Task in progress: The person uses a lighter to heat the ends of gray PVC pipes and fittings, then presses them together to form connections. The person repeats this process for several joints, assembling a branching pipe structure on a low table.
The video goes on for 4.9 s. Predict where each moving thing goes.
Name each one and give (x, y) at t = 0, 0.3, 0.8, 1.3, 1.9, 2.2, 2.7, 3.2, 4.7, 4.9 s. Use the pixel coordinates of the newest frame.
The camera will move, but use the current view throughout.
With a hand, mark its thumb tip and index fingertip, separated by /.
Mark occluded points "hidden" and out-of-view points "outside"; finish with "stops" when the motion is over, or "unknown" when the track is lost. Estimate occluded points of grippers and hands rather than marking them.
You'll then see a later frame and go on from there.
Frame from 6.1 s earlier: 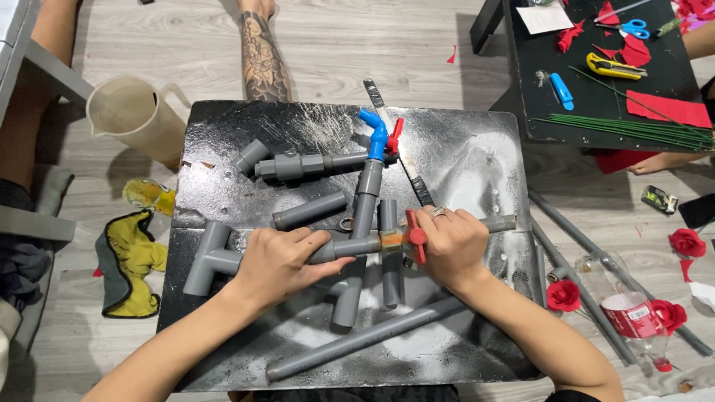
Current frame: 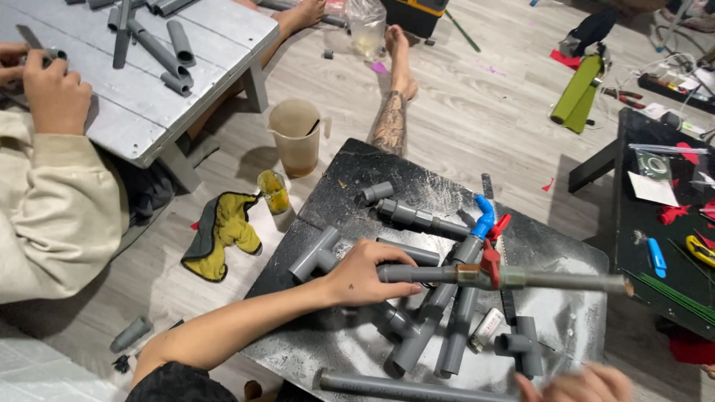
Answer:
gray pipe assembly with red-handled valve: (487, 277) (503, 298) (497, 296) (491, 291) (486, 323) (484, 319) (481, 314) (535, 313) (516, 302) (511, 299)
left hand: (418, 290)/(417, 271) (420, 304)/(435, 282) (417, 298)/(432, 276) (416, 293)/(415, 269) (406, 300)/(416, 283) (406, 292)/(416, 274) (403, 296)/(414, 274) (408, 283)/(417, 251) (397, 261)/(412, 257) (392, 254)/(409, 246)
right hand: (513, 365)/(527, 380) (557, 332)/(605, 331) (622, 319)/(630, 310) (619, 320)/(598, 311) (537, 342)/(516, 327) (533, 332)/(514, 324) (533, 323)/(508, 315) (602, 330)/(570, 328) (556, 315)/(560, 291) (553, 314)/(550, 296)

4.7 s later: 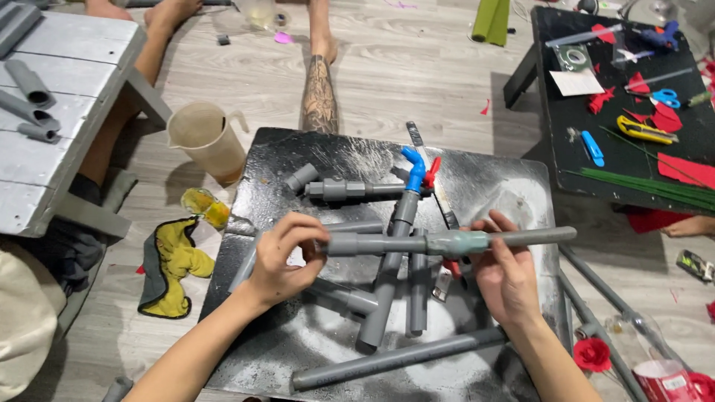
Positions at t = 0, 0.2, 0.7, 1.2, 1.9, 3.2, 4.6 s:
gray pipe assembly with red-handled valve: (449, 243) (444, 243) (436, 249) (425, 251) (417, 255) (415, 259) (404, 227)
left hand: (321, 245)/(330, 238) (315, 239)/(325, 227) (330, 258)/(338, 231) (335, 259)/(340, 233) (330, 255)/(335, 235) (326, 256)/(338, 227) (346, 258)/(325, 243)
right hand: (493, 241)/(492, 215) (489, 241)/(485, 223) (477, 249)/(471, 240) (469, 258)/(463, 245) (459, 269)/(456, 255) (451, 274)/(454, 253) (465, 264)/(481, 260)

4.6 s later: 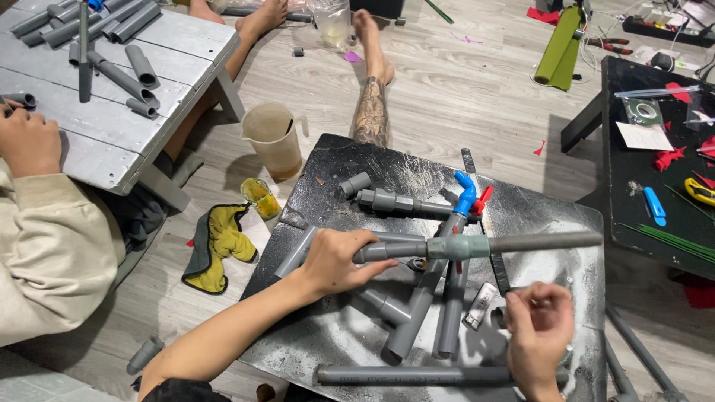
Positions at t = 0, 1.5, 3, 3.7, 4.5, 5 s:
gray pipe assembly with red-handled valve: (456, 247) (452, 292) (472, 286) (505, 260) (488, 263) (486, 266)
left hand: (394, 266)/(376, 248) (397, 291)/(385, 268) (399, 282)/(403, 239) (385, 248)/(387, 229) (376, 247)/(379, 235) (373, 250)/(376, 233)
right hand: (510, 296)/(528, 296) (464, 305)/(465, 275) (486, 294)/(486, 272) (516, 274)/(527, 253) (500, 277)/(508, 253) (501, 278)/(506, 255)

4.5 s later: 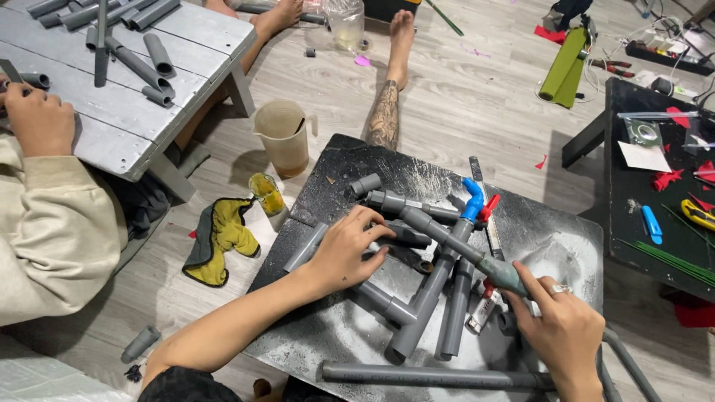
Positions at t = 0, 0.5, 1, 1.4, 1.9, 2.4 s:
short gray PVC pipe: (400, 236) (399, 239) (396, 240) (395, 242) (391, 254) (398, 250)
left hand: (388, 249)/(391, 237) (384, 252)/(388, 235) (378, 249)/(382, 225) (373, 253)/(387, 220) (361, 249)/(386, 220) (379, 254)/(392, 238)

